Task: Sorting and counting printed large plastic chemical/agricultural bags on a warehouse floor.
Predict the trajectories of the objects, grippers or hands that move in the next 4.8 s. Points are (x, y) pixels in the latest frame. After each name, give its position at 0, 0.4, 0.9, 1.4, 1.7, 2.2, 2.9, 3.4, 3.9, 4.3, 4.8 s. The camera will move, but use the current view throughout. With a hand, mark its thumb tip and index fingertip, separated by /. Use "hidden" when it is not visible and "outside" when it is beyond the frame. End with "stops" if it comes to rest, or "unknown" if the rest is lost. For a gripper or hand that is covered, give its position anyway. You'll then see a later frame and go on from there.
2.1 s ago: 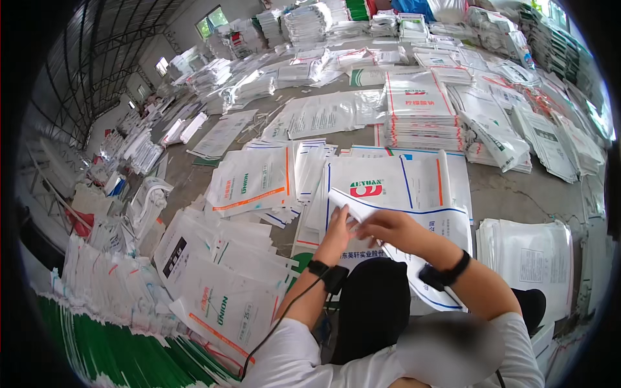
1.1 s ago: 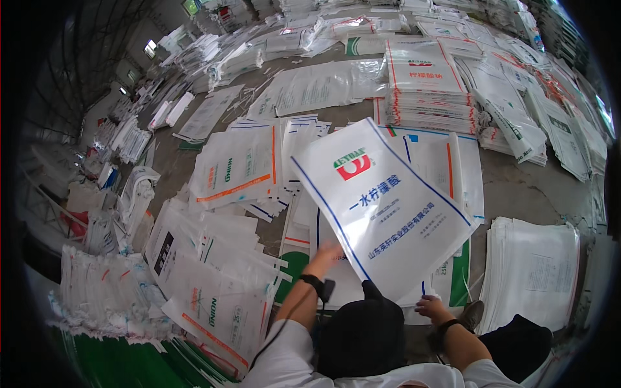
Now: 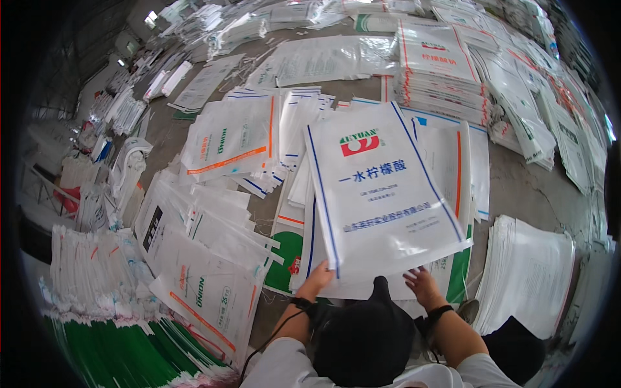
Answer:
white bag with blue stripes and red-green logo: (378, 186) (361, 197) (367, 206) (364, 205) (371, 202) (374, 204) (370, 207) (373, 211) (375, 203) (338, 158) (196, 229)
thin stack of white bags with blue stripes: (316, 238) hidden hidden hidden hidden hidden hidden hidden (338, 266) (279, 250) (211, 255)
left hand: (334, 273)/(335, 265) (310, 276)/(303, 273) (297, 275)/(292, 272) (302, 270)/(291, 261) (311, 243)/(303, 233) (332, 217)/(329, 207) (305, 275)/(295, 269) (314, 268)/(308, 266) (322, 247)/(318, 236) (222, 208)/(222, 192) (203, 291)/(202, 286)
right hand: (417, 272)/(414, 265) (432, 251)/(431, 251) (424, 291)/(427, 287) (421, 293)/(426, 286) (425, 282)/(425, 278) (571, 250)/(568, 243) (433, 311)/(431, 303) (426, 303)/(424, 300) (421, 273)/(415, 270) (417, 215)/(408, 207) (409, 234)/(402, 229)

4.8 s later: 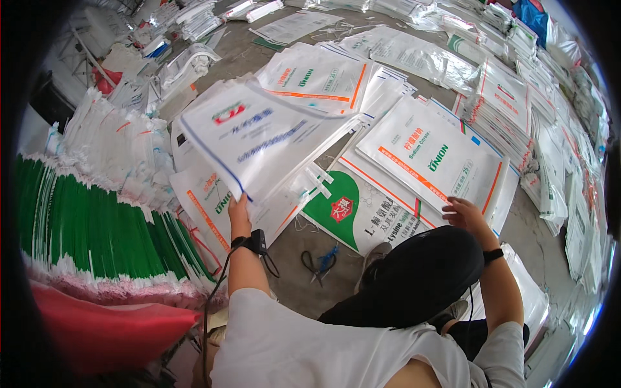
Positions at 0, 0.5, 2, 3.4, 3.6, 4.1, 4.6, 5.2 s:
white bag with blue stripes and red-green logo: (260, 136) (243, 174) hidden hidden hidden hidden hidden hidden
bundle of white bags with orange stripe and text box: (526, 296) (526, 296) (526, 296) (514, 318) (514, 315) (513, 315) (522, 319) (513, 316)
left hand: (242, 195)/(240, 190) (253, 246)/(244, 246) (478, 291)/(474, 289) (478, 310)/(473, 305) stops
right hand: (456, 200)/(448, 198) (543, 254)/(540, 243) (461, 326)/(474, 320) (469, 336)/(478, 331) (463, 333)/(474, 329) (463, 333)/(469, 329) (506, 356)/(506, 357) (475, 341)/(476, 341)

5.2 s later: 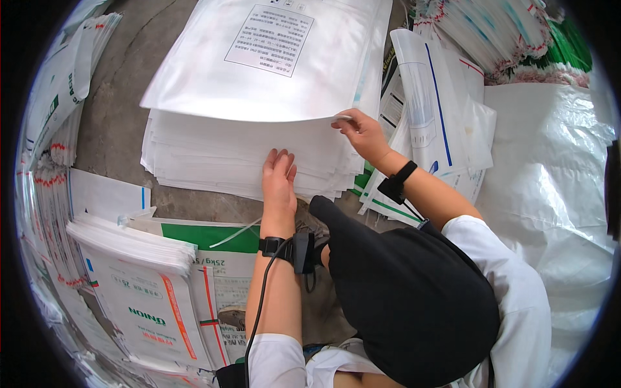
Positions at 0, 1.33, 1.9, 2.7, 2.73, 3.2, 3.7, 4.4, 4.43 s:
left hand: (283, 156)/(275, 151) (281, 142)/(271, 142) (275, 124)/(276, 121) (255, 134)/(256, 137) (259, 130)/(263, 131) (263, 106)/(275, 100) (264, 115)/(264, 107) (252, 106)/(253, 100) (250, 107)/(252, 100)
right hand: (341, 125)/(338, 119) (349, 122)/(350, 103) (355, 132)/(361, 92) (340, 91)/(349, 77) (342, 95)/(354, 82) (332, 138)/(331, 138) (343, 108)/(334, 104) (330, 130)/(328, 132) (330, 123)/(327, 123)

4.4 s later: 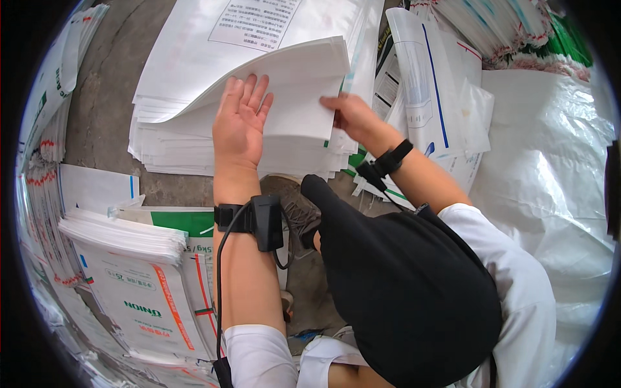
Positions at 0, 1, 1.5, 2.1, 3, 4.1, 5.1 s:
bundle of white bags with orange stripe and text box: (257, 27) (262, 25) outside (259, 19) (213, 144) hidden outside
left hand: (238, 84)/(242, 78) (239, 80)/(244, 77) (231, 117)/(234, 109) (235, 114)/(252, 111) (146, 306)/(132, 290) unknown
right hand: (323, 101)/(320, 102) (330, 84)/(356, 55) outside (324, 108)/(309, 101) (309, 59)/(322, 41) unknown

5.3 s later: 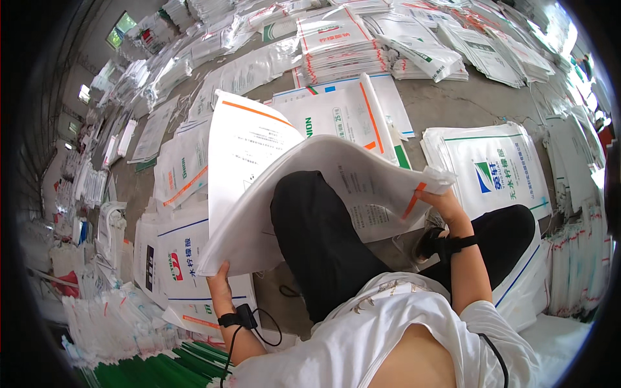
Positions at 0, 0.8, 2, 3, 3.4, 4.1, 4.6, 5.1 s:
bundle of white bags with orange stripe and text box: (325, 175) (342, 182) (365, 168) (358, 180) (366, 172) (368, 178) (374, 172) (369, 175)
left hand: (228, 263)/(216, 252) (243, 201)/(242, 192) (335, 158)/(327, 149) (300, 169)/(299, 159) (270, 186)/(270, 170) (264, 161)/(265, 149) (256, 214)/(254, 191) (263, 226)/(242, 202)
right hand: (420, 195)/(420, 181) (434, 196)/(435, 185) (421, 195)/(422, 179) (422, 187)/(425, 175) (420, 182)/(428, 158) (424, 189)/(423, 174) (426, 186)/(426, 167) (420, 196)/(419, 174)

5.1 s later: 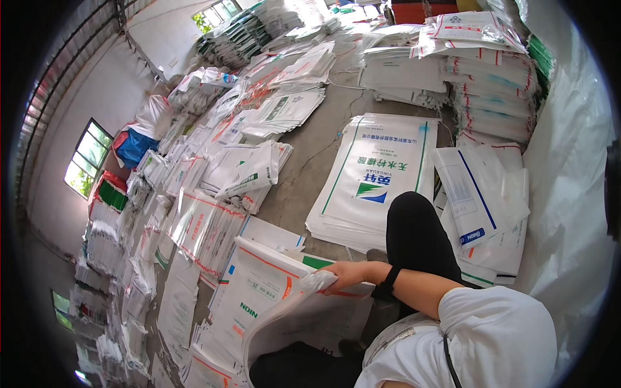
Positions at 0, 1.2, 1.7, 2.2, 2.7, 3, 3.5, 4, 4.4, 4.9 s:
bundle of white bags with orange stripe and text box: (291, 320) (285, 336) (278, 325) (280, 327) (295, 314) (306, 306) (308, 307) (314, 308) stops
left hand: outside outside outside (235, 369)/(212, 352) (298, 294)/(281, 278) (303, 297)/(289, 291) (306, 296)/(290, 289) stops
right hand: (328, 296)/(312, 285) (310, 304)/(301, 295) (316, 295)/(309, 288) (322, 290)/(312, 284) (322, 288)/(312, 278) (322, 285)/(312, 262) (329, 288)/(321, 278) (318, 284)/(316, 276) (325, 281)/(325, 279) (320, 279)/(318, 273)

